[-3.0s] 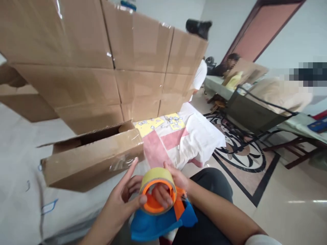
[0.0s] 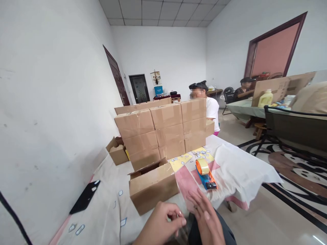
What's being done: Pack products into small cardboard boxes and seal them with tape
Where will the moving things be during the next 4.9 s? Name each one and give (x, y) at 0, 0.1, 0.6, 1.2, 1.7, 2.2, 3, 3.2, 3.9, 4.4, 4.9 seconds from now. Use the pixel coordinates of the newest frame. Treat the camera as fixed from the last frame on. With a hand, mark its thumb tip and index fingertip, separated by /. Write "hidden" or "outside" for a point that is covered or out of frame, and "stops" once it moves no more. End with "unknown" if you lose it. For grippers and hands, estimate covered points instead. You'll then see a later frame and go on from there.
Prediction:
small cardboard box: (153, 186) (153, 186) (153, 186) (150, 182) stops
strip of clear tape: (184, 216) (186, 222) (188, 217) (127, 167) (142, 164) (140, 170) (134, 181) (135, 182) (137, 180) (140, 177) (141, 178)
left hand: (185, 221)/(184, 225) (184, 220)/(184, 225) (187, 225)/(189, 229) (140, 188)/(141, 178) (143, 191)/(142, 174) (146, 193)/(145, 179) (150, 189)/(145, 178) (149, 189)/(145, 179) (151, 187)/(145, 179) (149, 185)/(145, 180) (154, 184)/(146, 182)
right hand: (202, 210)/(197, 192) (197, 213)/(199, 187) (193, 212)/(198, 193) (140, 157)/(131, 140) (147, 164)/(138, 153) (143, 166)/(140, 150) (138, 173)/(133, 159) (140, 172)/(134, 160) (141, 171)/(136, 158) stops

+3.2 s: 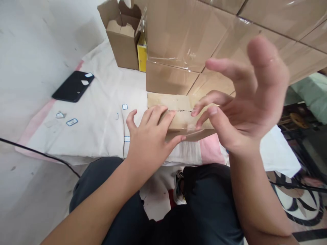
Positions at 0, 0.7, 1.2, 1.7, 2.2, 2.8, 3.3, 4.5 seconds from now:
small cardboard box: (178, 118) (178, 118) (181, 120) (181, 121) (187, 124) (189, 127) (193, 128) (234, 168)
strip of clear tape: (191, 127) (192, 123) (200, 119) (203, 124) (206, 125) (191, 105) (184, 111) hidden
left hand: (181, 134)/(178, 116) (185, 133)/(178, 116) (184, 129)/(178, 117) (192, 132)/(177, 121) (189, 130)/(176, 120) (186, 130)/(176, 122) (185, 129)/(176, 121) (192, 148)/(204, 132)
right hand: (209, 109)/(250, 47) (205, 106)/(239, 49) (208, 105)/(235, 54) (208, 107)/(233, 53) (207, 104)/(248, 39) (197, 96)/(196, 55) (187, 98)/(185, 66) (215, 166)/(239, 123)

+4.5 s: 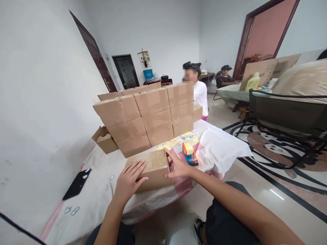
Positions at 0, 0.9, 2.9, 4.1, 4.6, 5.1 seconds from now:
small cardboard box: (149, 171) (218, 128) (204, 120) stops
small cardboard box: (106, 140) (106, 140) (99, 159) (139, 152) (147, 156) (151, 166)
yellow product box: hidden hidden hidden hidden (131, 140) (150, 161)
left hand: (147, 175)/(147, 162) (166, 180)/(169, 176) (165, 208)/(161, 207) unknown
right hand: (166, 178)/(164, 147) (215, 134)/(233, 124) (119, 155)/(113, 157) (161, 147)/(156, 145) (165, 145)/(161, 147) (168, 149)/(164, 150)

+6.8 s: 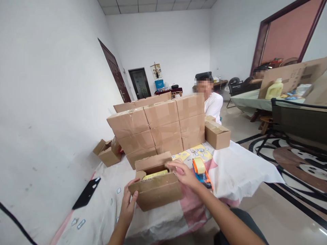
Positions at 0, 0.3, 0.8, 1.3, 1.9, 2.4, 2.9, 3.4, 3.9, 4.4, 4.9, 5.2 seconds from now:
orange and blue tape dispenser: (201, 172) (201, 172) (201, 172) (202, 175) (192, 172) (193, 183) (198, 175) (207, 171) (204, 178) (205, 187) (193, 183) (195, 178)
left hand: (136, 190)/(137, 182) (135, 187)/(131, 174) (144, 191)/(149, 180) (158, 188)/(154, 177) (160, 183)/(162, 174) (187, 174)/(184, 158) (193, 184)/(194, 190) (208, 199)/(208, 215) (206, 205)/(206, 211) (205, 220)/(200, 220) (190, 213)/(186, 214) (197, 214)/(195, 217)
right hand: (172, 172)/(166, 165) (175, 168)/(175, 156) (174, 170)/(171, 174) (209, 170)/(208, 172) (191, 168)/(193, 173) (194, 173)/(184, 167) (205, 169)/(197, 164) (214, 162)/(206, 166) (211, 166)/(209, 171) (208, 177)/(215, 182) (194, 172)/(199, 179) (199, 166)/(199, 171)

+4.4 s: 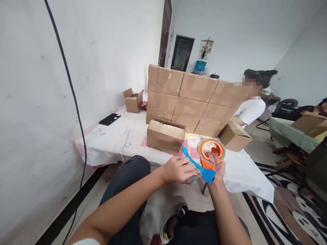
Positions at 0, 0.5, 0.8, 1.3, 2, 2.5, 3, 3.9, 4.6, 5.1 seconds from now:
orange and blue tape dispenser: (206, 159) (198, 151) (199, 151) (207, 152) (219, 154) (216, 158) (207, 159) (204, 158) stops
left hand: (196, 173)/(192, 172) (187, 164)/(183, 164) (192, 168)/(187, 170) (202, 173)/(190, 177) (202, 168)/(196, 178) (202, 169)/(186, 174) (202, 167)/(187, 173) (199, 167)/(183, 169) (199, 168)/(185, 170) (196, 160)/(187, 173)
right hand: (214, 152)/(219, 159) (205, 143)/(206, 149) (209, 143)/(207, 147) (221, 148)/(213, 144) (233, 153)/(227, 148) (235, 156)/(228, 152) (223, 155)/(216, 154) stops

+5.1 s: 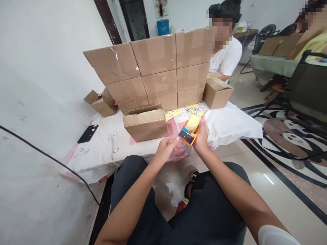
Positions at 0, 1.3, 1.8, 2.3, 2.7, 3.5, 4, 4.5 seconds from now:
orange and blue tape dispenser: (190, 129) (190, 122) (190, 117) stops
strip of clear tape: hidden (161, 130) (147, 127) (137, 96) (133, 110) (140, 113) (141, 113) (147, 114)
left hand: (178, 137)/(175, 151) (160, 130)/(161, 133) (150, 127)/(153, 130) (132, 125)/(135, 123) (137, 120)/(138, 112) (140, 125)/(137, 110) (140, 126)/(145, 121) (139, 127)/(146, 122)
right hand: (201, 119)/(195, 123) (191, 110)/(193, 109) (144, 125)/(148, 129) (138, 90)/(149, 85) (134, 108)/(135, 99) (142, 115)/(141, 108) (144, 117)/(140, 112) (147, 108)/(151, 110)

